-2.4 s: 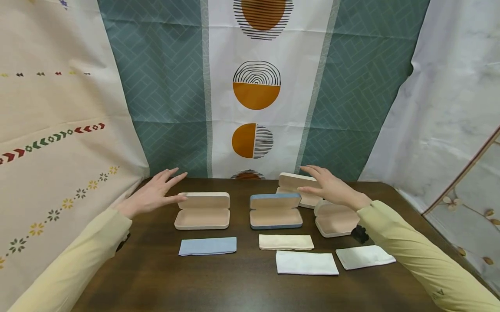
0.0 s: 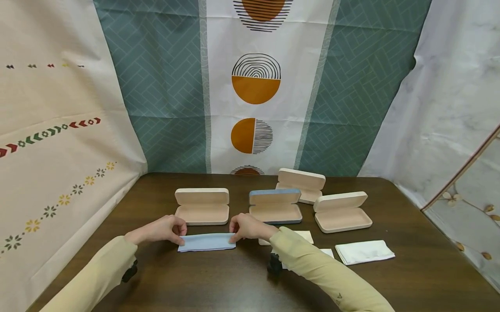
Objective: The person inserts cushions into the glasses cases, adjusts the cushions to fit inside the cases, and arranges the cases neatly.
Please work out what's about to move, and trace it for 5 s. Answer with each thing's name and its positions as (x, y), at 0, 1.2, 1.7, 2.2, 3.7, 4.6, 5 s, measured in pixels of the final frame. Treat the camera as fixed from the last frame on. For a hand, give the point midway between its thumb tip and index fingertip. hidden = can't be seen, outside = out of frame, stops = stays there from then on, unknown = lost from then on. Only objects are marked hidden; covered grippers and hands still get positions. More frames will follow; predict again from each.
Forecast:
light blue folded cloth: (207, 242) (205, 221) (202, 214) stops
left hand: (181, 241) (178, 218) (176, 208) (177, 209) (179, 212) (173, 207) (171, 193)
right hand: (228, 239) (225, 218) (223, 211) (218, 210) (218, 213) (221, 208) (224, 196)

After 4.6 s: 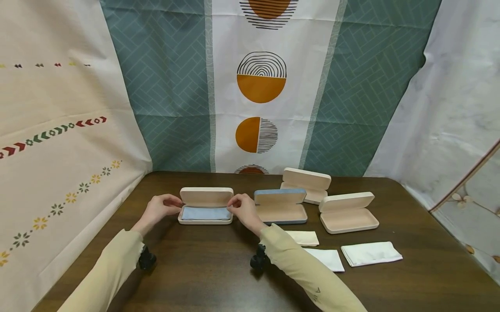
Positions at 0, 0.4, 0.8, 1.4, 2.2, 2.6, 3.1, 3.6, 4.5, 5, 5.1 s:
left hand: (178, 206) (176, 192) (182, 189) (184, 189) (183, 194) (183, 195) (183, 199) (184, 200) (182, 205) stops
right hand: (225, 207) (228, 196) (226, 191) (224, 191) (225, 194) (225, 196) (224, 199) (224, 200) (224, 205) stops

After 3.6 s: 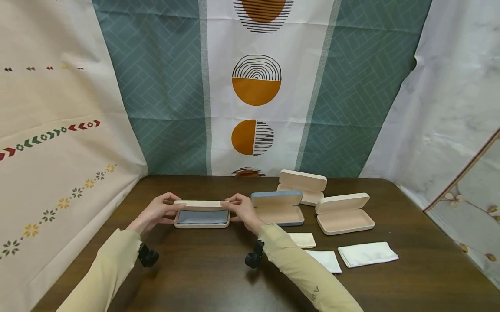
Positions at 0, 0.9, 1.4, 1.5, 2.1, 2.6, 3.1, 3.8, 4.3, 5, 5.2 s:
left hand: (180, 204) (177, 209) (178, 210) (178, 211) (178, 213) (177, 212) (176, 208) (170, 197) (202, 194) (249, 216) (255, 225)
right hand: (220, 203) (220, 207) (221, 208) (220, 209) (219, 213) (217, 211) (215, 208) (217, 199) (239, 196) (281, 212) (293, 220)

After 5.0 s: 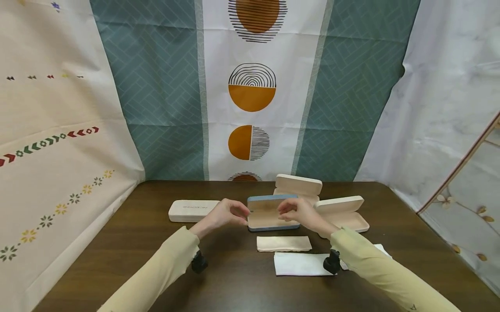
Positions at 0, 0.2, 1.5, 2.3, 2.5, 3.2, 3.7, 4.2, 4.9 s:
cream folded cloth: (284, 244) (284, 244) (284, 243) (279, 232) (277, 225) (273, 218) stops
left hand: (246, 219) (252, 228) (260, 241) (255, 230) (253, 224) (249, 215) (248, 216) (251, 218) (250, 221)
right hand: (277, 214) (289, 222) (301, 240) (298, 228) (296, 221) (290, 214) stops

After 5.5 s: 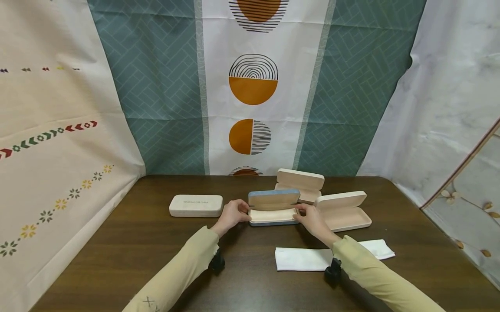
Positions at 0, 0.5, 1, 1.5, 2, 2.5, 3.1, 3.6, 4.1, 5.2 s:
left hand: (248, 214) (243, 214) (239, 212) (240, 193) (243, 193) (244, 195) (244, 198) (244, 199) (244, 201) (245, 210)
right hand: (292, 211) (289, 211) (286, 209) (288, 194) (284, 192) (285, 194) (286, 196) (287, 198) (285, 199) (285, 209)

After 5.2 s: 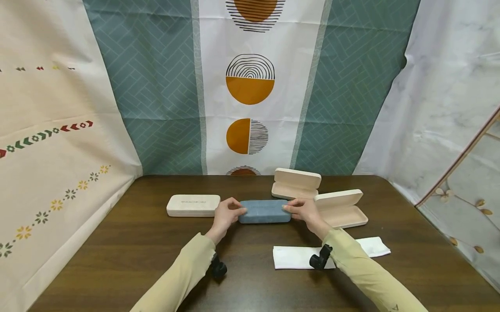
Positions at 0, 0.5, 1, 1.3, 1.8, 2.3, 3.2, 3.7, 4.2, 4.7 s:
blue glasses case: (264, 211) (264, 213) (255, 220) (243, 226) (221, 231) (193, 234) (181, 234) (186, 234) stops
left hand: (243, 209) (243, 213) (234, 216) (222, 220) (200, 225) (174, 226) (160, 225) (173, 206) (233, 216) (271, 241)
right hand: (282, 208) (282, 207) (275, 215) (265, 221) (245, 226) (219, 229) (207, 228) (247, 214) (282, 228) (309, 244)

